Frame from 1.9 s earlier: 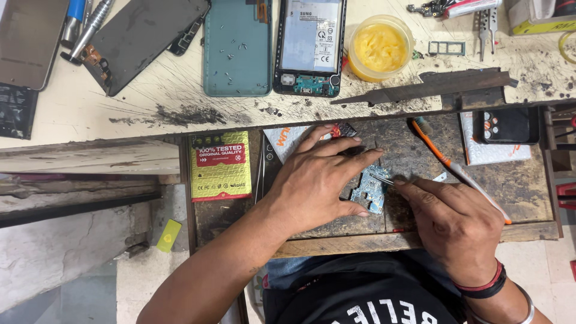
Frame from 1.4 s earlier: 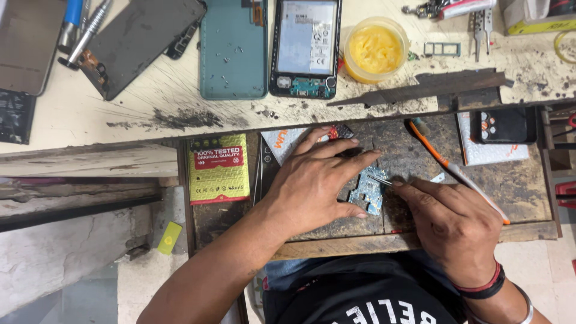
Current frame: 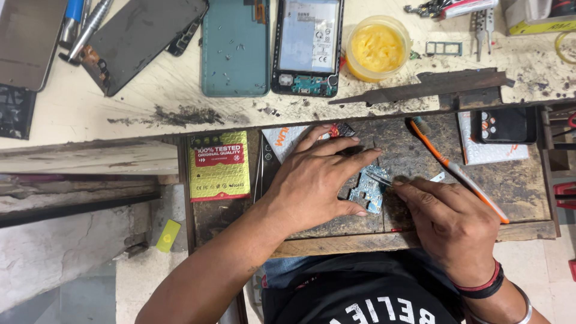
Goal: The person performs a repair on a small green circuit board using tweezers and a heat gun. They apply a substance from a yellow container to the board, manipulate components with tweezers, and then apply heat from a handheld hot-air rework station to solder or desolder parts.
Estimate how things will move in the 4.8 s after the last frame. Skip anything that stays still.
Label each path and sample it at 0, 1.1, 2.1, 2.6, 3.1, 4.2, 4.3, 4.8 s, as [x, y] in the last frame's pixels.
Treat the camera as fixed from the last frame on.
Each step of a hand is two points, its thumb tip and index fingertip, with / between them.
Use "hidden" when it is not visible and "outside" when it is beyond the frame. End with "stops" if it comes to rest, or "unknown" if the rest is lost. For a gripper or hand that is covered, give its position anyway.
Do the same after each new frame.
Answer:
metal tweezers: [388, 183] [391, 180] [391, 183] [392, 183] [391, 182] [393, 182] [393, 182] [421, 181]
small green circuit board: [368, 188] [369, 188] [369, 187] [368, 187] [368, 187] [369, 187] [370, 187] [378, 176]
left hand: [361, 218]/[378, 149] [361, 217]/[378, 151] [363, 218]/[377, 148] [363, 218]/[378, 148] [363, 219]/[378, 149] [364, 219]/[379, 149] [363, 219]/[380, 149] [390, 209]/[386, 168]
right hand: [411, 197]/[400, 182] [409, 193]/[405, 182] [410, 194]/[404, 183] [410, 196]/[405, 183] [410, 195]/[404, 183] [412, 196]/[405, 184] [413, 196]/[405, 184] [438, 202]/[440, 173]

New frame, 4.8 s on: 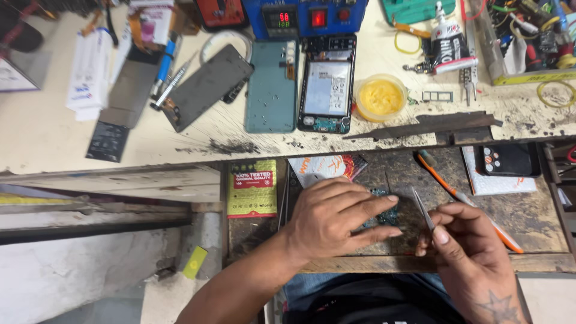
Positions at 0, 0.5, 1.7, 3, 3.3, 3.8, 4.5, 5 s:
metal tweezers: [427, 216] [411, 207] [366, 185] [350, 170] [351, 173] [354, 172] [353, 169] [347, 173]
small green circuit board: [384, 208] [386, 196] [390, 214] [406, 208] [400, 210] stops
left hand: [395, 236]/[389, 200] [396, 235]/[398, 207] [351, 186]/[351, 182] [368, 185]/[360, 169] [361, 180]/[355, 168] [362, 179]/[356, 169] [363, 175]/[356, 163] [358, 176]/[351, 166]
right hand: [443, 234]/[443, 209] [399, 224]/[409, 198] [425, 241]/[432, 224] [420, 236]/[447, 191] outside outside outside outside

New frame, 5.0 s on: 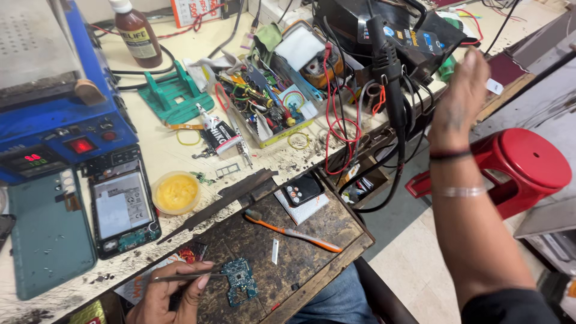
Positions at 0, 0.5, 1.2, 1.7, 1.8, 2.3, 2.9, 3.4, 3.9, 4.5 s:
metal tweezers: [187, 275] [191, 274] [196, 276] [202, 283] [202, 284] [204, 287] [208, 290] [210, 293] [213, 296] [215, 298]
black hot-air gun handpiece: [387, 72] [387, 76] [350, 160] [320, 229] [309, 228] [294, 230] [284, 229] [281, 231] stops
left hand: [199, 271]/[189, 265] [206, 276]/[196, 269] [207, 278]/[199, 271] [216, 284]/[205, 277] [215, 285]/[204, 277] [219, 285]/[210, 281] [222, 288]/[213, 283] [223, 289]/[215, 286] [222, 291]/[218, 287] [224, 293]/[220, 290]
right hand: [474, 53]/[457, 53] [412, 109]/[383, 107] [409, 161]/[403, 157] [333, 202]/[333, 200] [323, 201]/[323, 199] [324, 209]/[314, 215] [317, 223]/[306, 222] [328, 232]/[301, 228] [328, 232]/[303, 228] [323, 229]/[299, 236]

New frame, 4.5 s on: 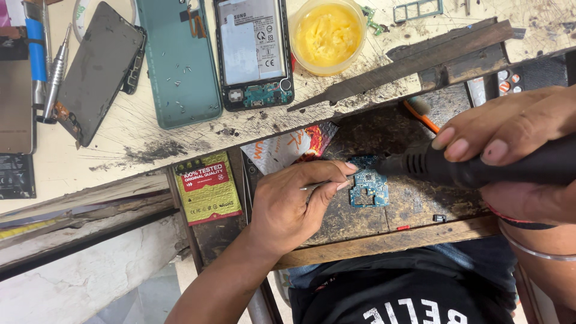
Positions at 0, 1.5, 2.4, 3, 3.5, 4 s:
right hand: outside/[496, 157] [575, 156]/[495, 153] [572, 173]/[493, 150] outside/[491, 152] outside/[492, 153] [524, 147]/[491, 151]

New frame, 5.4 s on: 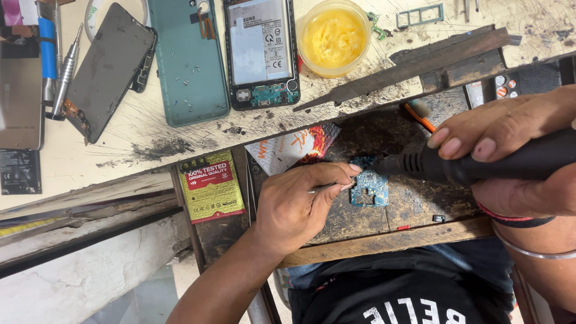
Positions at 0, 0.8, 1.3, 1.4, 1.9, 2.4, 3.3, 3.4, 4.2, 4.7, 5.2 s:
right hand: [573, 174]/[493, 151] [569, 176]/[494, 154] [557, 163]/[492, 152] [564, 176]/[494, 152] [569, 171]/[491, 151] [569, 174]/[494, 152] [567, 178]/[491, 152] outside/[495, 152] [575, 179]/[492, 150] [574, 179]/[491, 150] [563, 176]/[491, 154]

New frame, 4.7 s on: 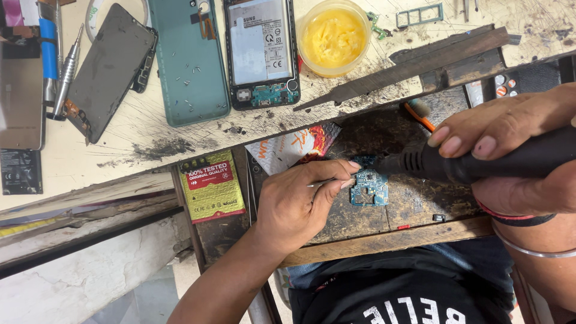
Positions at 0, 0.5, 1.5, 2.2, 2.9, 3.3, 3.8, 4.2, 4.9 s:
right hand: [575, 177]/[492, 149] [564, 174]/[492, 152] [570, 180]/[492, 151] [573, 180]/[494, 150] [575, 177]/[493, 149] [571, 179]/[493, 149] [570, 182]/[494, 149] outside/[494, 146] [569, 169]/[493, 145]

